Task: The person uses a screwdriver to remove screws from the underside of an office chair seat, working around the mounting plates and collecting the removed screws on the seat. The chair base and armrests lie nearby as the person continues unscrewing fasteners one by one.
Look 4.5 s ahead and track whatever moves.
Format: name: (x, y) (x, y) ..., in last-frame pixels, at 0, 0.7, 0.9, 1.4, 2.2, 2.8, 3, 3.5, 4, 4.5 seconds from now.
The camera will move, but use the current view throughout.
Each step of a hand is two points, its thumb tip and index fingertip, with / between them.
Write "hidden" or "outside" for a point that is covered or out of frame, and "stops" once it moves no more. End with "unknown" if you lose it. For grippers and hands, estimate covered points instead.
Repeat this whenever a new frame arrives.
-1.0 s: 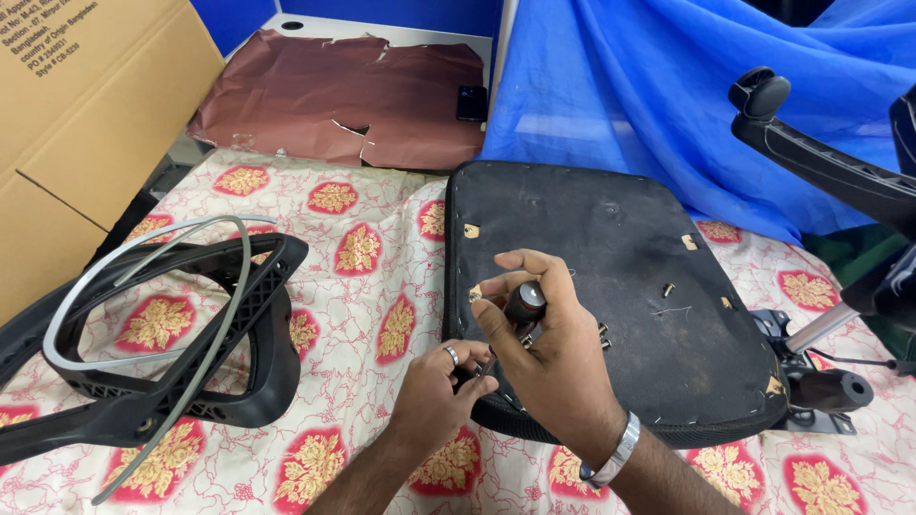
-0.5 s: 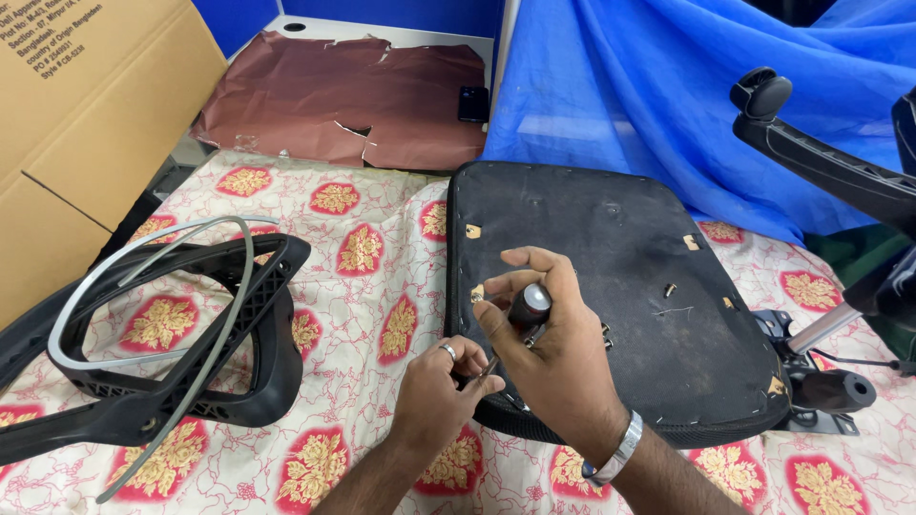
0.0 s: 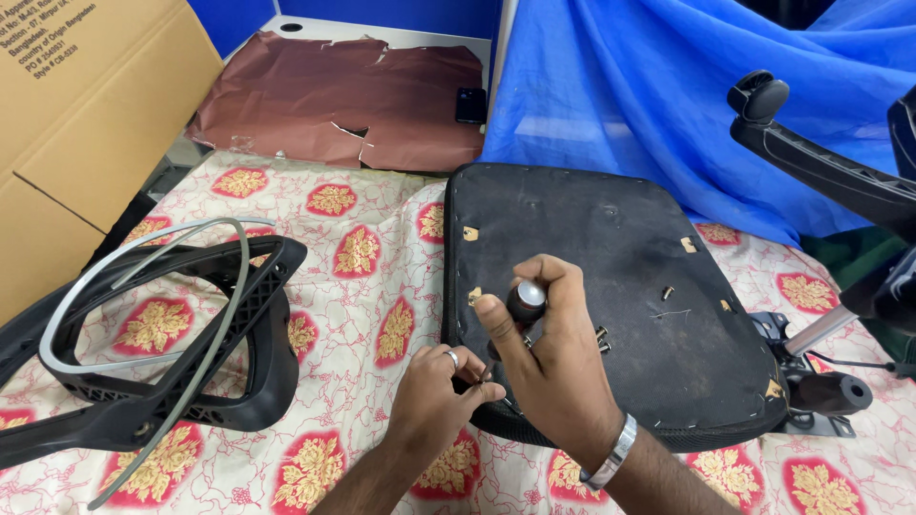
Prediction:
screwdriver with black and red handle: (518, 315) (496, 311) (496, 302) (493, 301) (492, 300) (498, 307) stops
right hand: (484, 303)/(520, 267) (498, 295)/(499, 259) (493, 299)/(502, 263) (478, 299)/(502, 259) (481, 302)/(488, 267) (481, 308)/(497, 268) (488, 301)/(501, 261) stops

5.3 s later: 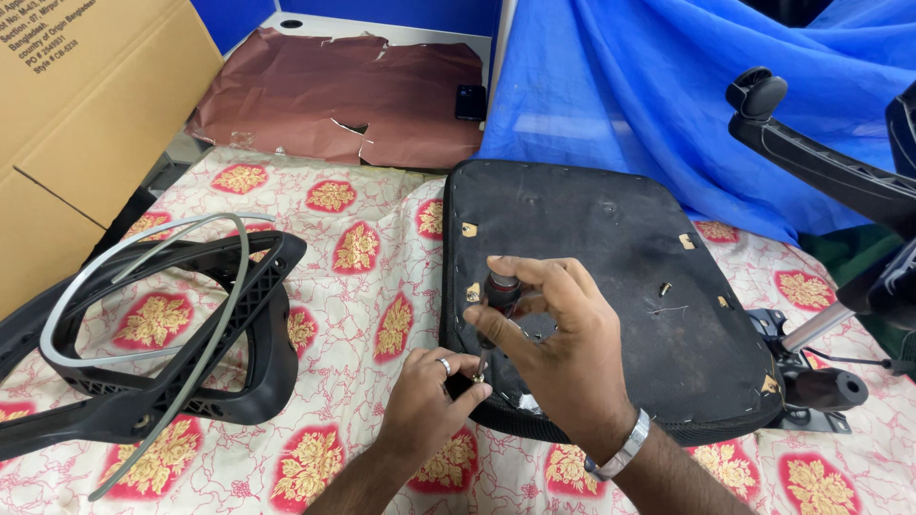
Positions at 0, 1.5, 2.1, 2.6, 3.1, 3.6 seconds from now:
left hand: (486, 389)/(479, 367) (498, 387)/(476, 378) (504, 391)/(479, 383) (494, 395)/(488, 377) (492, 399)/(483, 371) (486, 395)/(480, 373)

